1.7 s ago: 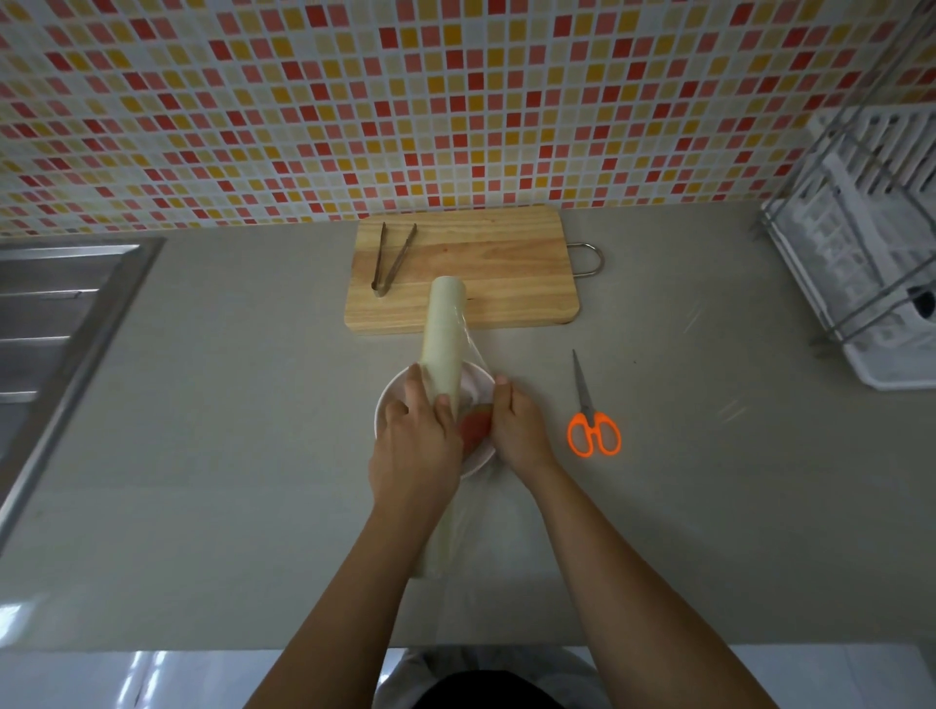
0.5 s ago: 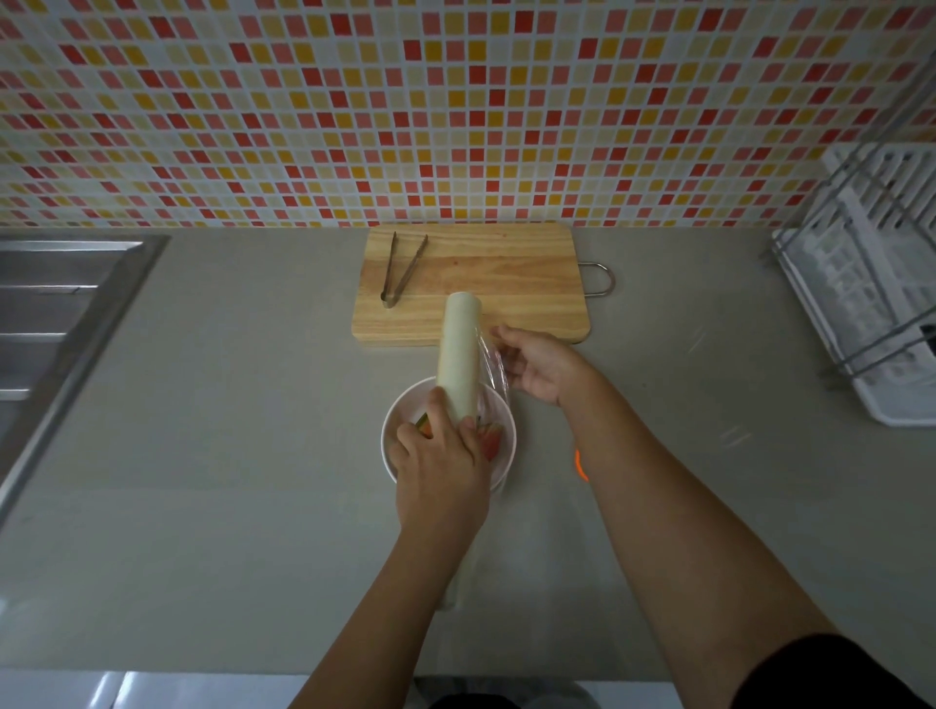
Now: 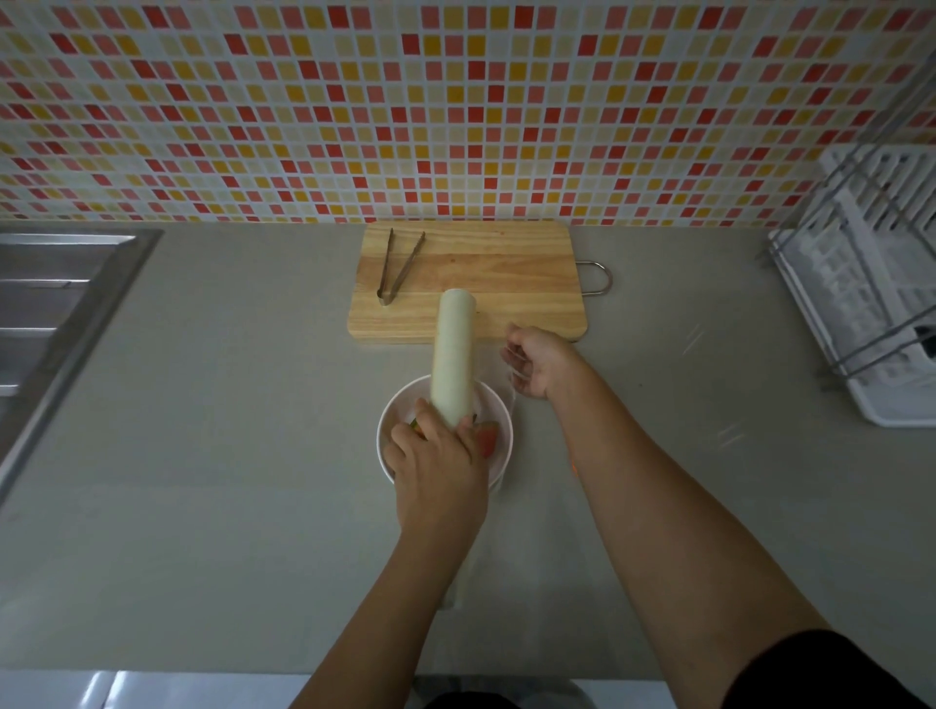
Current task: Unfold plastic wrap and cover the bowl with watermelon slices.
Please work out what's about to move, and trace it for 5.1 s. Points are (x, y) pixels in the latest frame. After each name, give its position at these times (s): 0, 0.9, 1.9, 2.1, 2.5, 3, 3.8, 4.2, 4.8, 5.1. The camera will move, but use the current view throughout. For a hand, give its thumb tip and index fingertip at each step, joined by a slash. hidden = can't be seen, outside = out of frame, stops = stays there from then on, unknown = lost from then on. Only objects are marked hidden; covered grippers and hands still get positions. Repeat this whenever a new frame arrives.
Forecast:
roll of plastic wrap: (452, 428) (435, 439) (391, 444) (396, 436) (372, 439) (350, 448) (348, 445) (348, 443) stops
left hand: (462, 417)/(422, 401) (431, 411)/(419, 395) (392, 419)/(375, 398) (432, 432)/(385, 415) (383, 421)/(375, 434) (349, 415)/(357, 421) (351, 425)/(343, 422) (359, 427)/(341, 420) (365, 443)/(335, 448) (354, 440)/(339, 445)
right hand: (505, 331)/(503, 338) (512, 378)/(493, 394) (502, 384)/(488, 406) (502, 384)/(488, 397) (500, 384)/(488, 400) (502, 381)/(489, 401) (511, 374)/(500, 404) (522, 370)/(505, 398) (510, 384)/(495, 409) (506, 386)/(489, 407)

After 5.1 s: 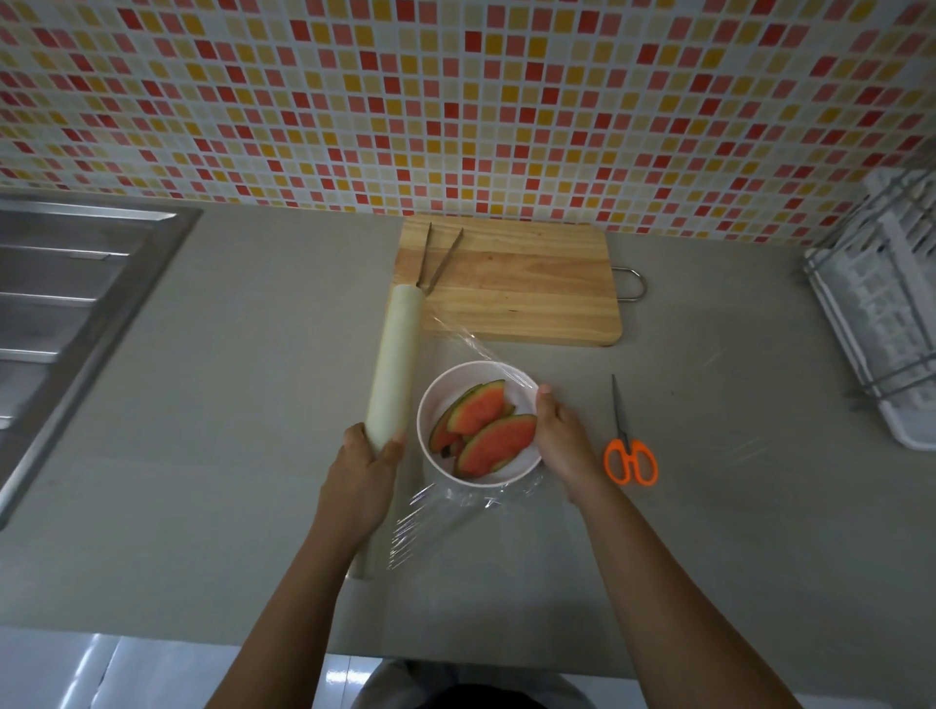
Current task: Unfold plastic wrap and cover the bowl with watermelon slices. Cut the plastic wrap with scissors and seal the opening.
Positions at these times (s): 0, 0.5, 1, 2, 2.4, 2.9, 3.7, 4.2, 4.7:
white bowl of watermelon slices: (481, 424) (505, 416) (514, 413) stops
orange-handled scissors: (623, 440) (623, 440) (623, 440) (623, 440) (623, 440) (622, 430) (567, 463) (426, 616) (399, 692)
left hand: (395, 428)/(378, 433) (407, 425)/(387, 434) (394, 430)/(389, 427) (400, 449)/(384, 431) stops
right hand: (545, 385)/(523, 405) (567, 378)/(541, 395) (575, 373)/(548, 396) (573, 370)/(550, 391) (573, 371)/(555, 397) (626, 438)/(643, 431) (539, 475)/(542, 475) (404, 613)/(423, 613) (379, 673)/(392, 669)

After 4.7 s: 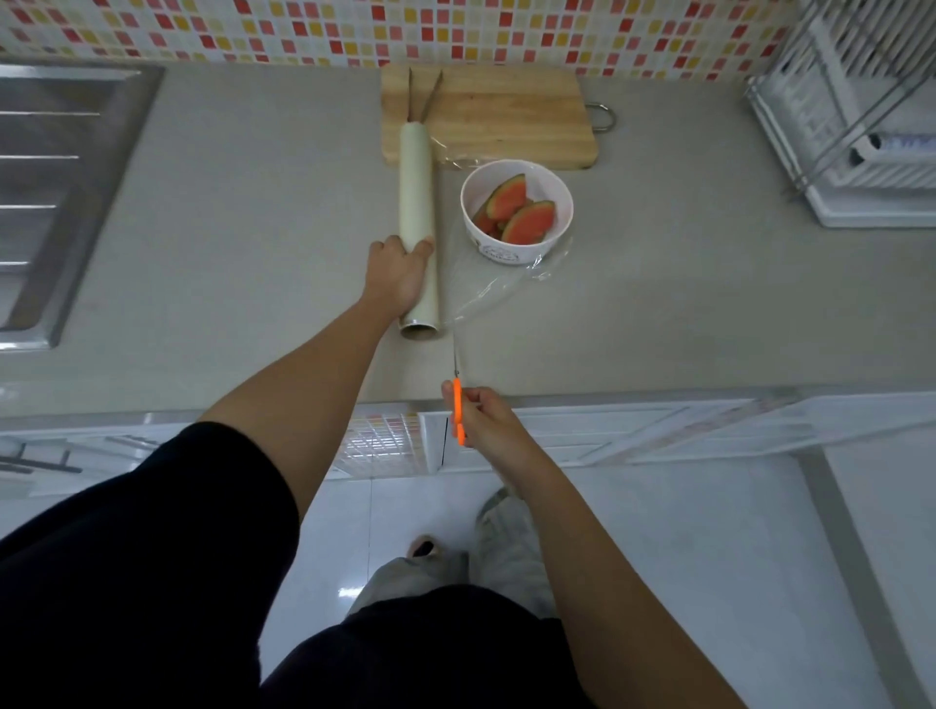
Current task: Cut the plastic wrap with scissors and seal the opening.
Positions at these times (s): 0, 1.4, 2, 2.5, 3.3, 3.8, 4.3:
orange-handled scissors: (458, 389) (437, 322) (435, 309) (438, 293) (441, 325) (435, 299) (434, 289)
right hand: (440, 380)/(444, 397) (420, 322)/(441, 360) (419, 309)/(434, 343) (423, 294)/(439, 330) (425, 327)/(433, 349) (420, 300)/(432, 331) (420, 285)/(434, 319)

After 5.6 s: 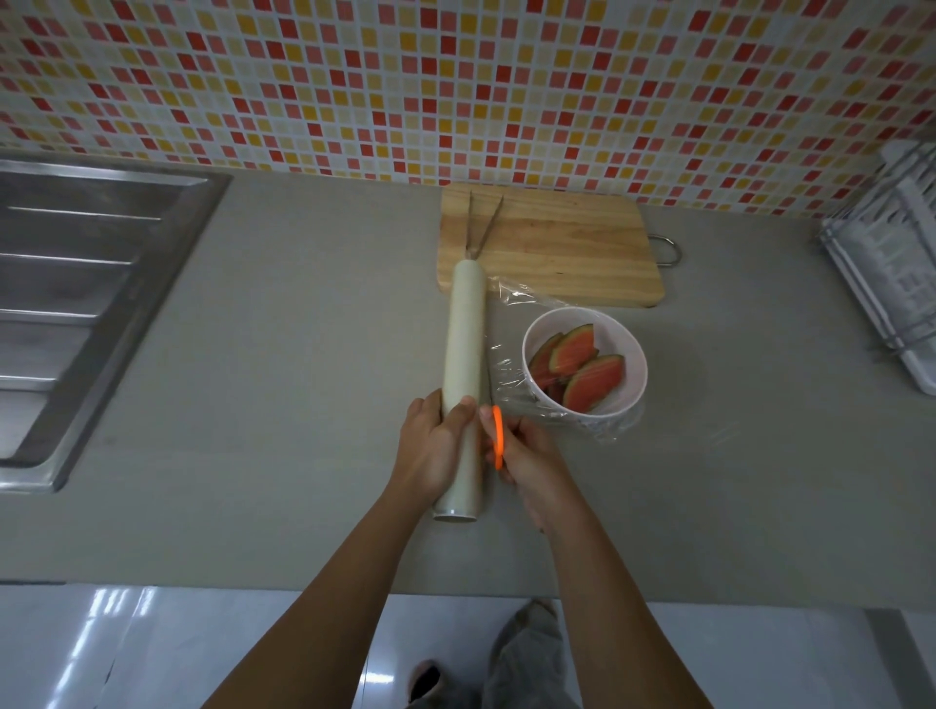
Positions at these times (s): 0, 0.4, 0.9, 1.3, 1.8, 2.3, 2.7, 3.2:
roll of plastic wrap: (464, 384) (457, 386) (445, 383) (431, 383) (413, 389) (356, 396) (334, 397) (322, 402)
orange-handled scissors: (494, 409) (489, 381) (480, 354) (470, 337) (467, 318) (438, 335) (396, 409) (389, 414)
left hand: (462, 399)/(465, 407) (455, 402)/(463, 399) (445, 398)/(457, 390) (430, 399)/(440, 391) (409, 405)/(417, 394) (349, 411)/(360, 397) (332, 413)/(324, 392) (324, 419)/(312, 405)
right hand: (477, 404)/(481, 431) (473, 377)/(475, 410) (466, 348)/(463, 376) (458, 329)/(456, 362) (455, 307)/(454, 339) (424, 334)/(426, 368) (396, 410)/(413, 412) (391, 420)/(408, 411)

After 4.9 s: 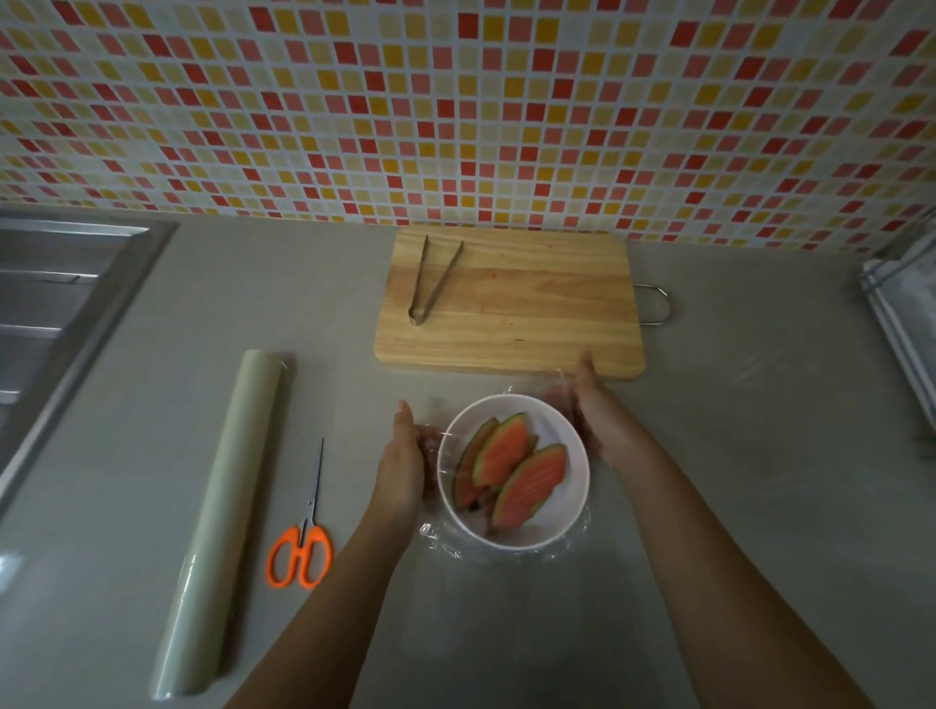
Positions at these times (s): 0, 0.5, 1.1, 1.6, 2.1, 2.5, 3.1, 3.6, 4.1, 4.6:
left hand: (408, 404)/(457, 447) (420, 385)/(442, 421) (439, 413)/(457, 409) (439, 444)/(468, 424) (457, 447)/(460, 446) (458, 435)/(461, 425) (436, 404)/(464, 384) (446, 395)/(494, 410) (454, 391)/(494, 392) (453, 375)/(493, 412)
right hand: (571, 354)/(528, 406) (559, 387)/(539, 405) (546, 409)/(537, 410) (557, 423)/(530, 390) (557, 415)/(526, 405) (576, 411)/(532, 411) (564, 383)/(512, 384) (560, 371)/(530, 429) (561, 375)/(506, 399) (571, 368)/(521, 400)

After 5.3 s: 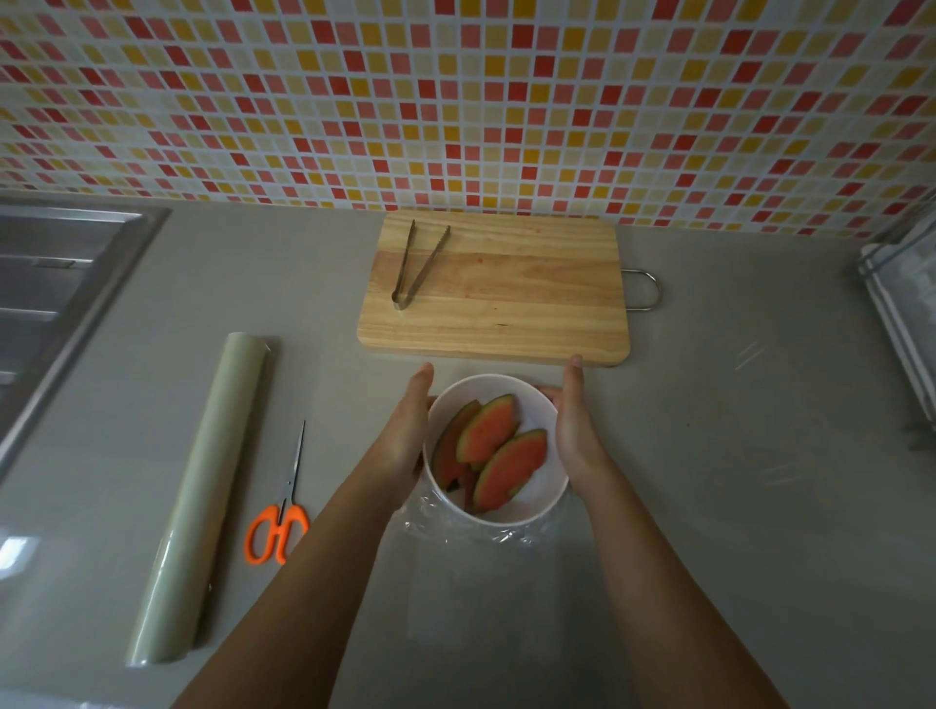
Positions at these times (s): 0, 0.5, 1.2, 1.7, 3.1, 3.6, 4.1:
white bowl of watermelon slices: (496, 449) (492, 449) (482, 442) (483, 449) (467, 445) (469, 449) (476, 459)
left hand: (427, 369)/(475, 416) (399, 363)/(440, 406) (391, 361)/(444, 401) (393, 362)/(430, 404) (357, 409)/(400, 419) (367, 424)/(404, 436) (440, 360)/(453, 415)
right hand: (569, 356)/(495, 393) (577, 353)/(502, 389) (544, 327)/(524, 354) (532, 342)/(513, 417) (558, 323)/(518, 329) (559, 398)/(549, 386) (543, 395)/(510, 435)

